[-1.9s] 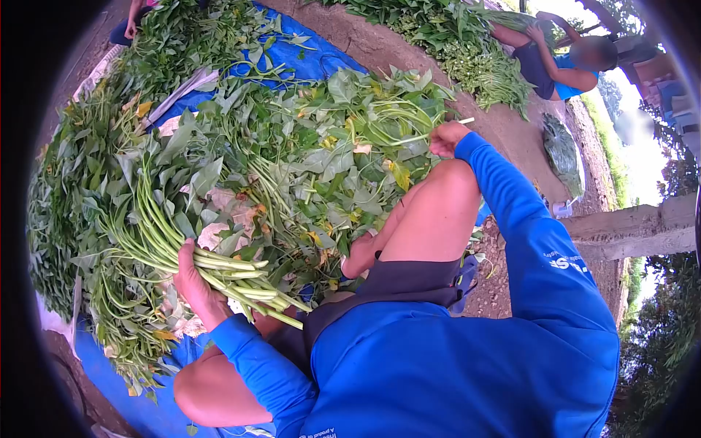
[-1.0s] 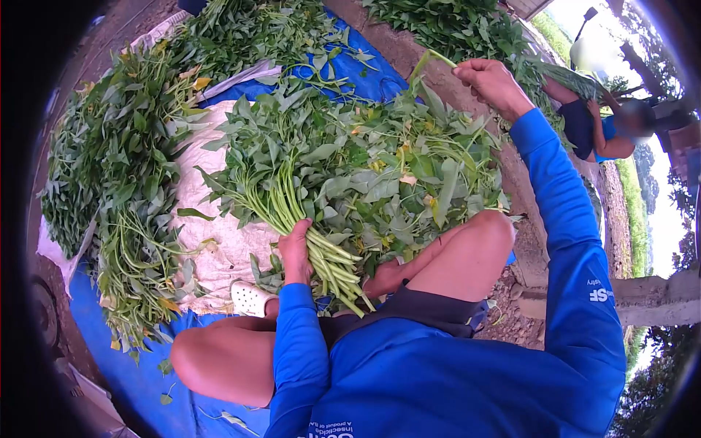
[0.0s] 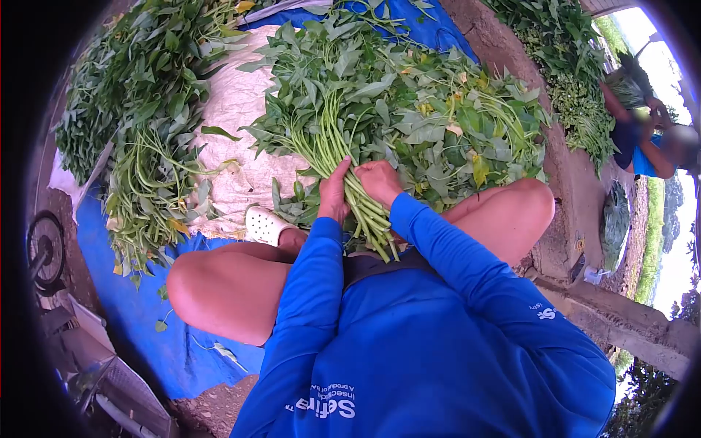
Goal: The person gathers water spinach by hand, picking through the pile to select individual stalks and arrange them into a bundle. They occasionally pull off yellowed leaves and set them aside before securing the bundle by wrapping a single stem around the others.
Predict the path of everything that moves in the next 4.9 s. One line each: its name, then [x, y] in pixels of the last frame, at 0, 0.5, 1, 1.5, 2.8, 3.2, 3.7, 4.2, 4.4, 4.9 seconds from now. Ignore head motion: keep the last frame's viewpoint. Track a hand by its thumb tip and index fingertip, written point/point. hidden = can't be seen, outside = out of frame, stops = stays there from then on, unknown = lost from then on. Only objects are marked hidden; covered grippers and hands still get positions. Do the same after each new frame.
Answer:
large water spinach bundle: [329, 153] [302, 112] [322, 78] [266, 93] [138, 100] [78, 174] [87, 190] [100, 150] [106, 130] [111, 123]
left hand: [346, 158]/[348, 160] [317, 147]/[306, 139] [247, 89]/[286, 30] [197, 134]/[206, 87] [167, 123]/[158, 113] [107, 184]/[101, 181] [98, 164]/[107, 165] [103, 136]/[107, 141] [110, 127]/[115, 134] [114, 119]/[119, 125]
right hand: [356, 168]/[358, 171] [377, 153]/[375, 146] [408, 103]/[395, 39] [409, 118]/[414, 102] [264, 192]/[251, 197] [223, 244]/[230, 247] [389, 101]/[386, 71] [322, 141]/[332, 117] [323, 134]/[345, 91] [330, 113]/[358, 82]

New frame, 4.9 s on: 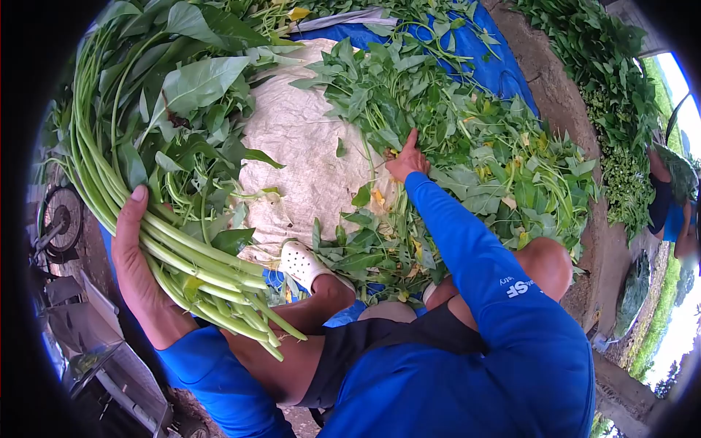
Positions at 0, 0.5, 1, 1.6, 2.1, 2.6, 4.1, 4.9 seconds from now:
large water spinach bundle: [131, 186] [112, 201] [117, 213] [121, 200] [117, 203] [214, 191] [318, 202] [333, 200]
handful of water spinach with yellow leaves: [394, 126] [388, 131] [391, 174] stops
single water spinach stalk: hidden hidden hidden hidden [458, 136] [526, 164] [555, 132] [369, 194]
left hand: [134, 186]/[143, 185] [125, 200]/[135, 197] [124, 213]/[131, 211] [131, 202]/[140, 200] [138, 209]/[153, 205] [251, 213]/[255, 207] [352, 227]/[350, 223] [366, 227]/[362, 216]
right hand: [386, 160]/[420, 130] [407, 125]/[397, 125] [434, 158]/[433, 156] [420, 164]/[420, 170] [491, 169]/[487, 170] [539, 174]/[527, 163] [596, 207]/[581, 183] [390, 240]/[386, 222]

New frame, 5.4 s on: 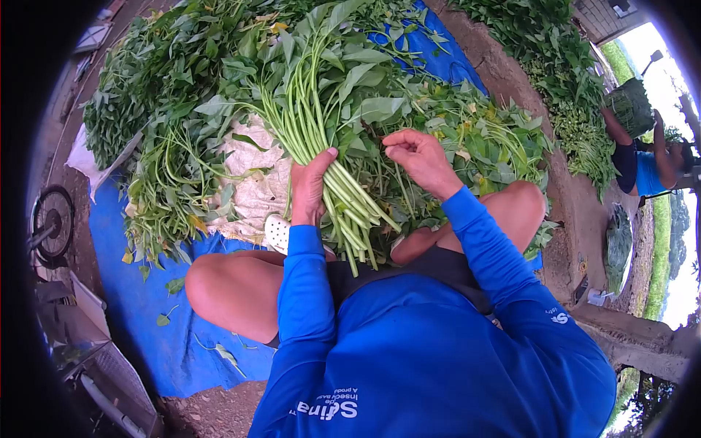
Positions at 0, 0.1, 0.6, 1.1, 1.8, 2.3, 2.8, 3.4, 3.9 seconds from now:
large water spinach bundle: [305, 137] [307, 133] [296, 137] [305, 128] [275, 129] [312, 22] [371, 49] [504, 19] [502, 175]
single water spinach stalk: [322, 134] [320, 127] [302, 138] hidden hidden hidden hidden hidden hidden
yellowed leaf: hidden hidden [356, 197] [372, 190] [441, 240] hidden hidden hidden hidden
left hand: [332, 152]/[325, 145] [334, 151]/[327, 143] [313, 151]/[317, 157] [317, 145]/[320, 147] [294, 139]/[298, 143] [274, 65]/[267, 34] [323, 29]/[337, 13] outside [450, 149]/[470, 135]
right hand: [386, 149]/[382, 142] [384, 139]/[384, 133] [472, 133]/[474, 123] [376, 202]/[368, 187] [444, 227]/[437, 227] [543, 211]/[540, 208] [504, 256]/[503, 249] [543, 153]/[545, 130] [533, 128]/[515, 111]

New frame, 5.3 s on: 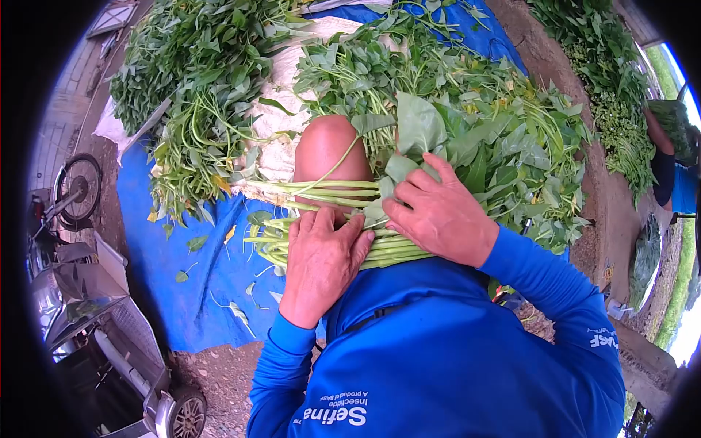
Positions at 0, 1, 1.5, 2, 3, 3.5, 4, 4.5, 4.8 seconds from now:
large water spinach bundle: [389, 214] [419, 224] [455, 232] [454, 224] [464, 228] [437, 222] [422, 194] [435, 209] [425, 210]
left hand: [368, 239]/[358, 218] [377, 200]/[366, 188] [457, 232]/[441, 215] [437, 201]/[428, 209] [442, 208]/[435, 217] [442, 207]/[435, 211] [426, 174]/[408, 144] [416, 200]/[457, 163] [420, 223]/[429, 157]
right hand: [403, 225]/[395, 203] [423, 240]/[424, 212] [479, 185]/[471, 163] [459, 276]/[461, 236] [496, 278]/[489, 251] [452, 259]/[436, 236] [433, 236]/[423, 213] [484, 48]/[470, 30] [439, 211]/[411, 140]

